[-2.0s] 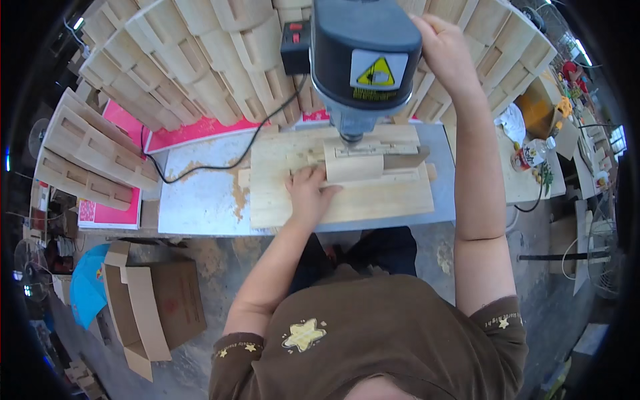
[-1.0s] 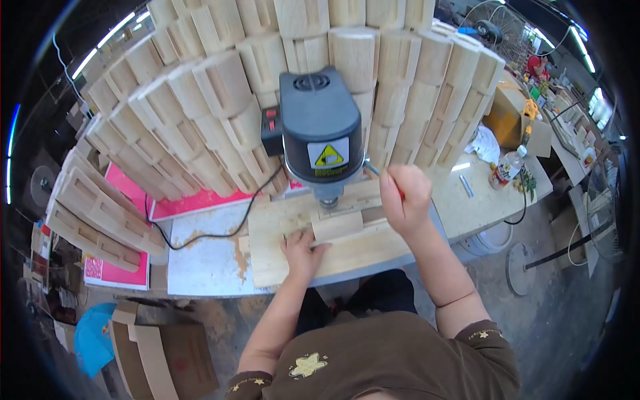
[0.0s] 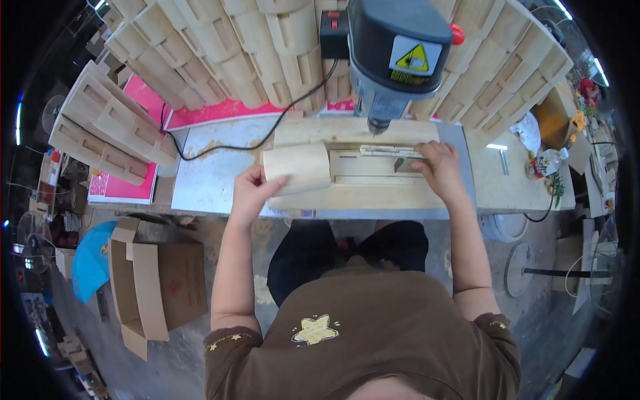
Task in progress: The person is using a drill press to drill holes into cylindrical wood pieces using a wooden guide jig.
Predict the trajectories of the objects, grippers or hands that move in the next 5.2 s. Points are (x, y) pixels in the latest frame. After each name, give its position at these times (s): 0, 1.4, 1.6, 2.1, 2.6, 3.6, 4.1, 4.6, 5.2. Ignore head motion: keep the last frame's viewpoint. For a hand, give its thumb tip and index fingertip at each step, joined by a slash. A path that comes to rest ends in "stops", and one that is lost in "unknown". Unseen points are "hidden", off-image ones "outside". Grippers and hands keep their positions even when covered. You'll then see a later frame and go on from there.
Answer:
grooved wooden cylinder: (297, 168) (360, 154) (356, 154) (353, 154) (353, 156) (376, 153) stops
wooden guide jig: (380, 165) (386, 156) (382, 156) (383, 157) (383, 159) (404, 157) (403, 157) (407, 155) (399, 154)
drill press feed lever with red knob: (456, 35) hidden hidden (462, 47) (452, 133) (463, 49) (442, 147) (458, 141) (455, 35)
left hand: (288, 177)/(282, 178) (344, 183)/(331, 155) (337, 180)/(329, 156) (336, 182)/(329, 156) (334, 182)/(330, 157) (357, 181)/(349, 154) (355, 181)/(347, 155) (360, 180)/(350, 154) (359, 176)/(349, 156)
right hand: (416, 164)/(416, 150) (403, 159)/(405, 136) (400, 157)/(402, 135) (442, 6)/(434, 28) (445, 131)/(443, 121) (447, 19)/(446, 36) (433, 145)/(429, 142) (457, 128)/(451, 127) (430, 113)/(429, 94)

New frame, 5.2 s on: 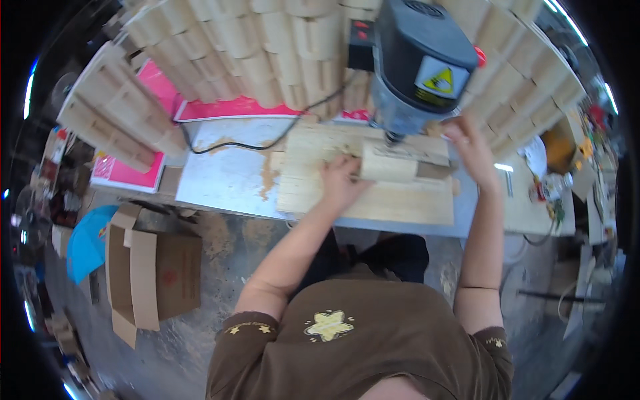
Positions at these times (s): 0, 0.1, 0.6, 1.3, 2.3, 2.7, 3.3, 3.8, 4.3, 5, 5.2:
grooved wooden cylinder: (389, 162) (385, 161) (305, 181) (379, 184) (374, 165) (370, 166) (371, 166) (394, 167) stops
wooden guide jig: (413, 168) (407, 168) (393, 196) (406, 193) (403, 170) (398, 170) (399, 170) (421, 171) stops
drill press feed lever with red knob: (479, 57) (479, 57) (479, 57) hidden (495, 48) (484, 133) (448, 166) (494, 67) (455, 167) (492, 63) hidden
left hand: (372, 185)/(363, 165) (367, 183)/(360, 164) (292, 182)/(286, 184) (366, 195)/(355, 187) (351, 189)/(348, 163) (349, 190)/(345, 164) (348, 189)/(345, 163) (369, 190)/(365, 163) (367, 190)/(364, 164) (373, 190)/(367, 164) (376, 188)/(367, 165)
right hand: (449, 131)/(450, 113) (431, 166)/(433, 149) (433, 197)/(435, 182) (427, 196)/(429, 181) (499, 54)/(495, 44) (484, 121)/(480, 120) (443, 169)/(441, 159) (482, 49)/(480, 56) (449, 168)/(445, 161) (483, 44)/(477, 47) (470, 83)/(465, 78)

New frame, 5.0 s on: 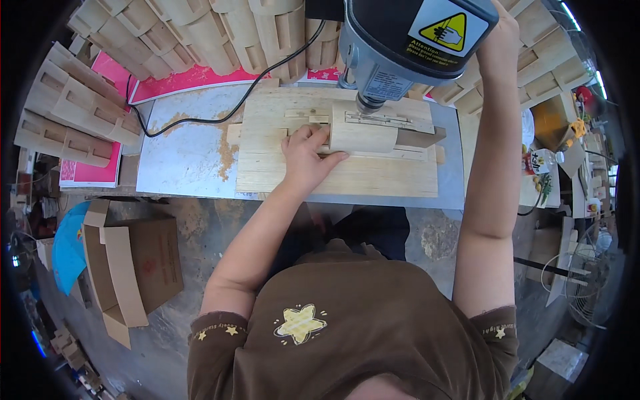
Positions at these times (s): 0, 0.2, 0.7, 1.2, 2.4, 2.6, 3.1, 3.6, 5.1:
grooved wooden cylinder: (364, 129) (360, 129) (264, 149) (153, 174) (128, 162) stops
wooden guide jig: (395, 136) (391, 137) (367, 174) (362, 201) (378, 178) (379, 166) (371, 172) (368, 170) (366, 163)
left hand: (341, 159)/(332, 130) (344, 157)/(332, 132) (244, 171)/(235, 149) (153, 173)/(142, 170) (125, 152)/(98, 147) (96, 108)/(68, 106) unknown
right hand: outside (458, 39)/(450, 33) (417, 180)/(418, 166) (404, 190)/(404, 185) (431, 197)/(433, 185) (430, 182)/(432, 169) (407, 183)/(414, 169) (404, 182)/(411, 170) (408, 156)/(408, 139)

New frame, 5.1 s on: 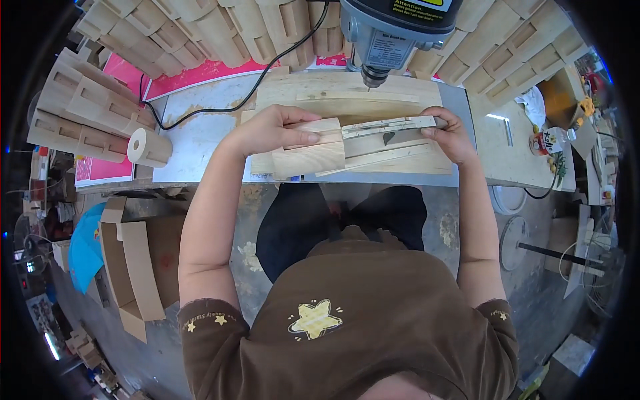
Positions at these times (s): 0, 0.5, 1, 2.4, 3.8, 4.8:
grooved wooden cylinder: (309, 147) (349, 142) (364, 117) (352, 111) (372, 114) (369, 113)
wooden guide jig: (381, 141) (377, 144) (390, 122) (384, 113) (402, 117) (397, 116)
drill press feed lever with red knob: hidden hidden hidden (464, 102) (445, 118) outside
left hand: (314, 139)/(317, 120) (314, 118)/(305, 102) (348, 149)/(330, 116) (334, 138)/(318, 109) (354, 135)/(339, 109) (354, 134)/(344, 115)
right hand: (422, 133)/(421, 116) (411, 142)/(412, 125) (421, 126)/(427, 107) (453, 95)/(445, 92) (436, 110)/(431, 101) (419, 82)/(422, 61)

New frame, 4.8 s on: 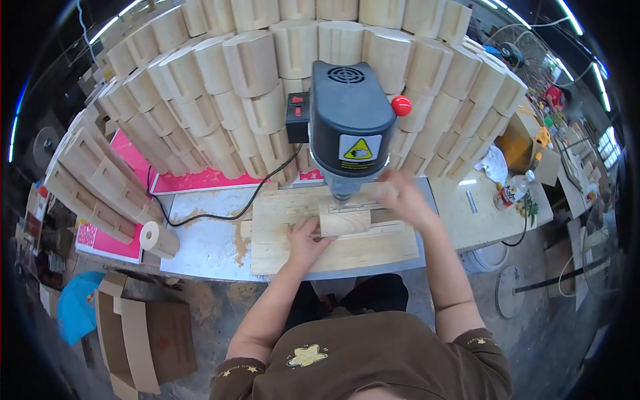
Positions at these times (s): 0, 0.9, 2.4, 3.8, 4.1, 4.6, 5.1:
grooved wooden cylinder: (345, 217) (306, 243) (327, 217) (325, 216) (346, 214) stops
wooden guide jig: (368, 217) (345, 241) (354, 217) (353, 215) (372, 213) stops
drill press feed lever with red knob: (401, 105) hidden hidden (419, 196) stops
left hand: (334, 237)/(325, 222) (288, 232)/(286, 248) (314, 243)/(303, 220) (313, 242)/(303, 220) (333, 238)/(322, 216) stops
right hand: (379, 189)/(380, 170) (375, 231)/(376, 216) unknown

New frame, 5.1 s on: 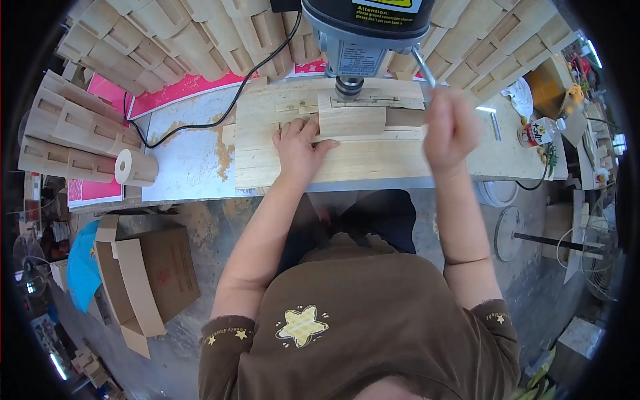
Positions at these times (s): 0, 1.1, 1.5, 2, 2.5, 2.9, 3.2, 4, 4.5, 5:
grooved wooden cylinder: (352, 114) (232, 173) (281, 179) (340, 145) (334, 114) (325, 116) (331, 116) (328, 116) (353, 114) (351, 115)
wooden guide jig: (384, 117) (357, 162) (347, 171) (371, 148) (364, 118) (360, 118) (366, 118) (362, 120) (386, 117) (384, 119)
drill press feed lever with red knob: (442, 102) hidden hidden hidden hidden hidden outside (416, 111) (425, 108) (437, 106)
left hand: (333, 145)/(318, 119) (215, 178)/(213, 181) (256, 170)/(258, 187) (330, 179)/(307, 149) (321, 148)/(303, 119) (309, 150)/(294, 125) (312, 148)/(299, 123) (310, 148)/(298, 123) (334, 144)/(322, 118) (333, 145)/(320, 119)
right hand: (428, 89)/(425, 83) (406, 151)/(405, 134) (389, 159)/(390, 142) (397, 147)/(399, 124) (385, 116)/(388, 92) (467, 18)/outside outside (401, 110)/(401, 101) outside (424, 102)/(418, 102)

